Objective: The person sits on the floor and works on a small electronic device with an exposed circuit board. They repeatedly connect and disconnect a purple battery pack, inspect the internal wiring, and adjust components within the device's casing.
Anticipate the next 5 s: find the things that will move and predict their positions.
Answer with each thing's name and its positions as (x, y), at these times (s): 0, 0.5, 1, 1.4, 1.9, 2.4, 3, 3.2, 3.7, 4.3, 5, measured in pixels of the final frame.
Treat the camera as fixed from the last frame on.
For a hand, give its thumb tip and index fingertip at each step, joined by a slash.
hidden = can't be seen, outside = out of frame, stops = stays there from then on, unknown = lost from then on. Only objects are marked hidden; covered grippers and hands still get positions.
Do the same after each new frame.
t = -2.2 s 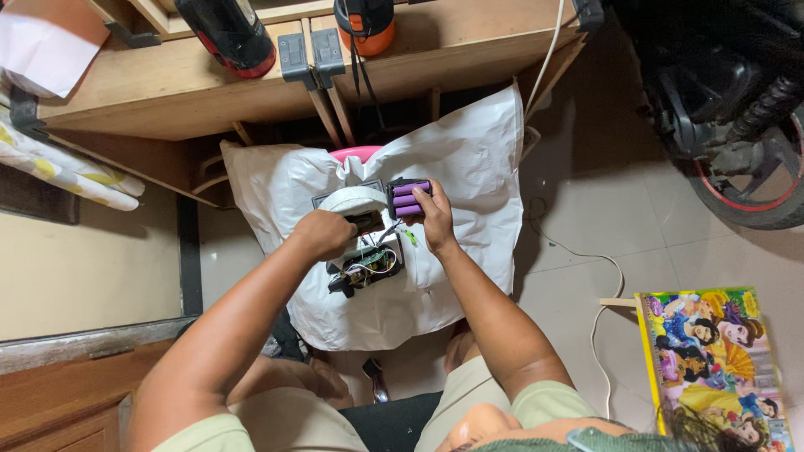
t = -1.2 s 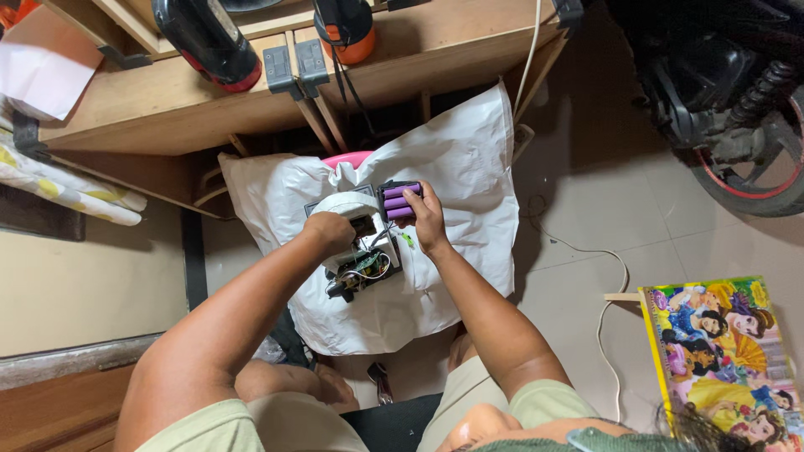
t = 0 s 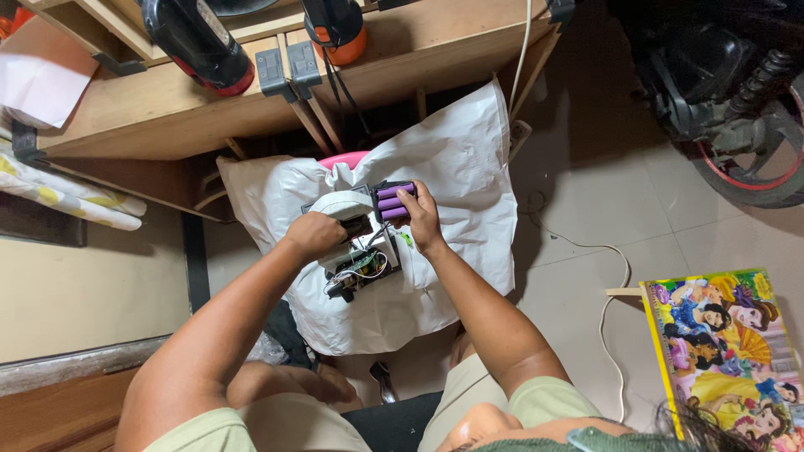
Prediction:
left hand: (333, 238)/(327, 243) (329, 236)/(323, 239) (327, 242)/(322, 240) (337, 241)/(334, 235) (345, 236)/(340, 229) (351, 246)/(351, 240) (377, 225)/(354, 247) (383, 227)/(360, 237) (383, 223)/(367, 235) (388, 215)/(374, 236) (332, 235)/(324, 234)
right hand: (402, 190)/(396, 188) (402, 189)/(398, 188) (402, 190)/(398, 190) (406, 190)/(400, 188) (405, 191)/(399, 189) (406, 190)/(401, 189) (407, 190)/(401, 188) (407, 190)/(402, 188) (416, 185)/(412, 187) stops

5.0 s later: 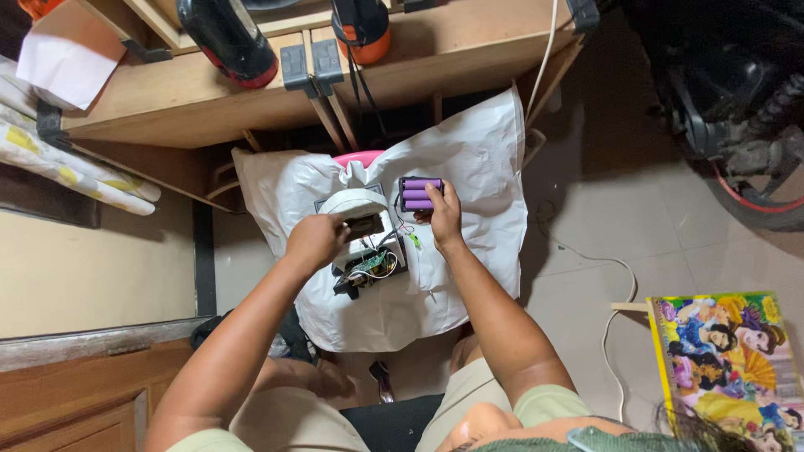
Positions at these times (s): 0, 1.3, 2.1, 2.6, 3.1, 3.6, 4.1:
purple battery pack in black holder: (421, 193) (421, 195) (422, 195) (417, 186) (396, 202) (386, 214) (355, 237)
left hand: (348, 231)/(339, 229) (338, 242)/(351, 227) (351, 234)/(355, 230) (338, 234)/(334, 234) (338, 245)/(333, 243) (345, 261)/(341, 257) (347, 260)/(342, 255)
right hand: (431, 185)/(426, 183) (431, 185)/(426, 185) (432, 186)/(428, 181) (419, 194)/(433, 176) (403, 213)/(416, 186) (402, 216)/(392, 195) (374, 248)/(360, 226)

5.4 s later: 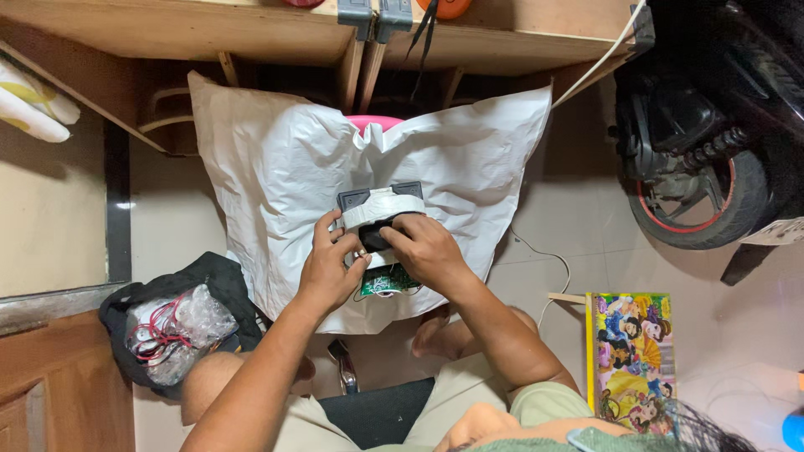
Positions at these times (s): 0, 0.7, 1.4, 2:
right hand: (394, 249)/(385, 231) (395, 252)/(385, 233) (394, 256)/(384, 242) (394, 262)/(385, 250)

